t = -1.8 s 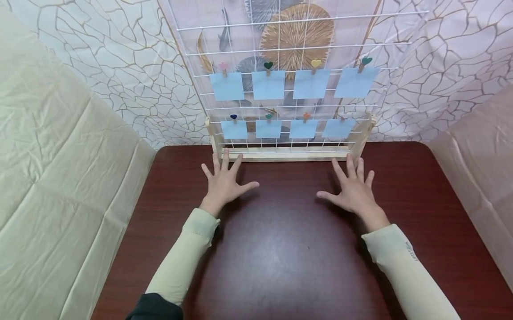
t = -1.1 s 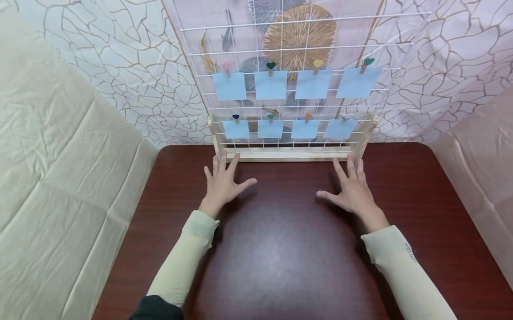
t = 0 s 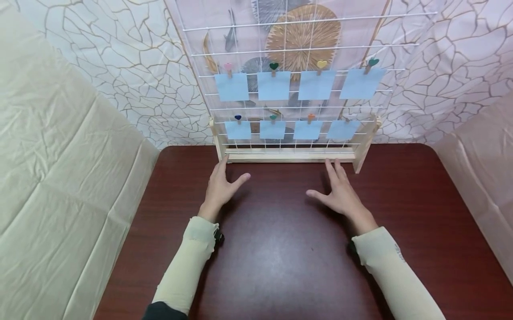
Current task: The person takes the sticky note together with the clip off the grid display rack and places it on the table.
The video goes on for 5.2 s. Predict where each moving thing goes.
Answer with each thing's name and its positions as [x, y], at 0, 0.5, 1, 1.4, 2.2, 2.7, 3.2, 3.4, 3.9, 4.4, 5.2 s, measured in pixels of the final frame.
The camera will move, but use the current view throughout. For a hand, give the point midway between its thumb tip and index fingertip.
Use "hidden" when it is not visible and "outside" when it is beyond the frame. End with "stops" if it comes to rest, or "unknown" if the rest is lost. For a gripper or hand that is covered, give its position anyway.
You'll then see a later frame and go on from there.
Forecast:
left hand: [244, 163] [241, 161] [239, 160] [238, 158] [234, 151] [233, 147] [232, 145] [231, 143] [231, 139] [232, 136] [233, 134]

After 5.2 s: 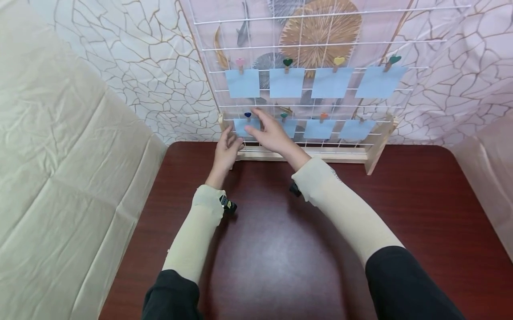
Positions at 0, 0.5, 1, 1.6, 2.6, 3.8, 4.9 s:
light blue sticky note: [244, 128] [244, 128] [244, 128] [244, 128] [244, 130] [245, 140] [245, 155]
wooden clip with dark blue heart: [248, 116] [248, 116] [248, 116] [248, 116] [248, 115] [257, 118] [275, 133]
left hand: [242, 132] [243, 131] [244, 129] [244, 129] [244, 131] [241, 142] [241, 156]
right hand: [253, 117] [252, 115] [252, 113] [251, 114] [250, 114] [260, 114] [280, 128]

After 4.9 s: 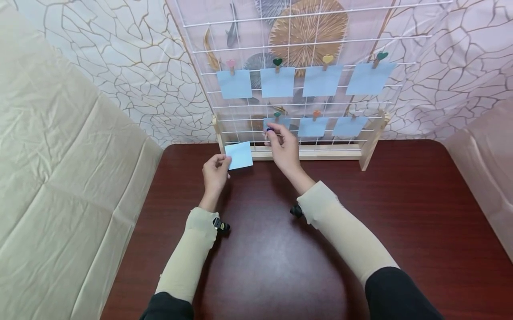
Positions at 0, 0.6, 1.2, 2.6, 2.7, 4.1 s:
light blue sticky note: [239, 156] [238, 162] [236, 166] [232, 174] [232, 174] [227, 182]
wooden clip with dark blue heart: [269, 132] [280, 142] [295, 149] [320, 167] [322, 169] [346, 183]
left hand: [235, 157] [233, 163] [231, 168] [228, 175] [228, 175] [223, 180]
right hand: [273, 128] [285, 140] [300, 147] [326, 161] [328, 163] [349, 177]

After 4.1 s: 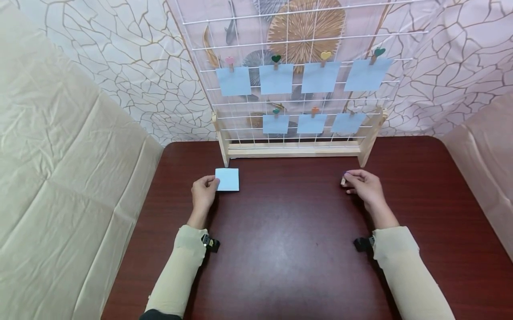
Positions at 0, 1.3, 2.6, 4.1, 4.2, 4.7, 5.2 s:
wooden clip with dark blue heart: [345, 180] [353, 181] [358, 181] stops
left hand: [223, 177] [219, 180] [222, 184] [233, 173] [234, 172] [238, 169] [245, 166]
right hand: [348, 174] [355, 176] [362, 172] [340, 163] [339, 163] [329, 159] [321, 155]

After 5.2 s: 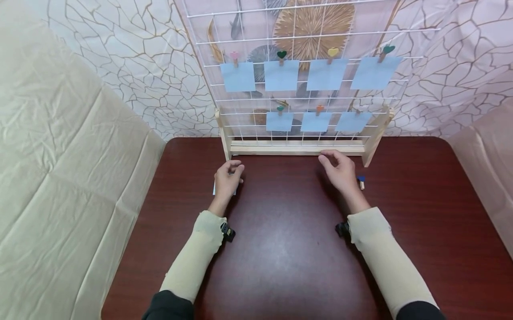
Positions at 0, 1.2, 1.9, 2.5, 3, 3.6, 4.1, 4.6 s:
left hand: [247, 163] [253, 154] [258, 150] [263, 145] [266, 142] [269, 136] [272, 132] [272, 129]
right hand: [324, 154] [313, 147] [307, 139] [301, 132] [296, 122] [292, 113] [288, 110] [285, 108]

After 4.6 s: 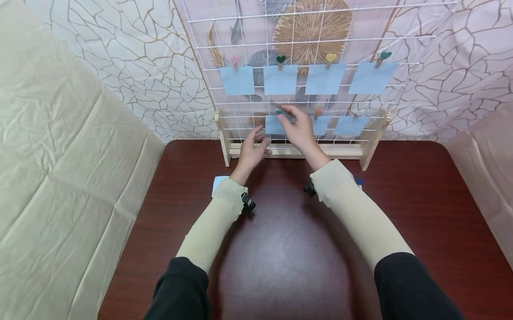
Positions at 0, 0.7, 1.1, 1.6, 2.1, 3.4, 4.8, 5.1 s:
light blue sticky note: [276, 125] [276, 125] [275, 127] [274, 127] [274, 127] [273, 128] [270, 141] [270, 146]
wooden clip with teal heart: [278, 113] [279, 112] [279, 112] [279, 112] [281, 112] [289, 115] [296, 130] [299, 134]
left hand: [271, 131] [274, 128] [272, 128] [272, 128] [271, 128] [268, 130] [264, 142] [264, 146]
right hand: [284, 111] [282, 110] [282, 110] [283, 110] [285, 110] [293, 112] [302, 126] [303, 130]

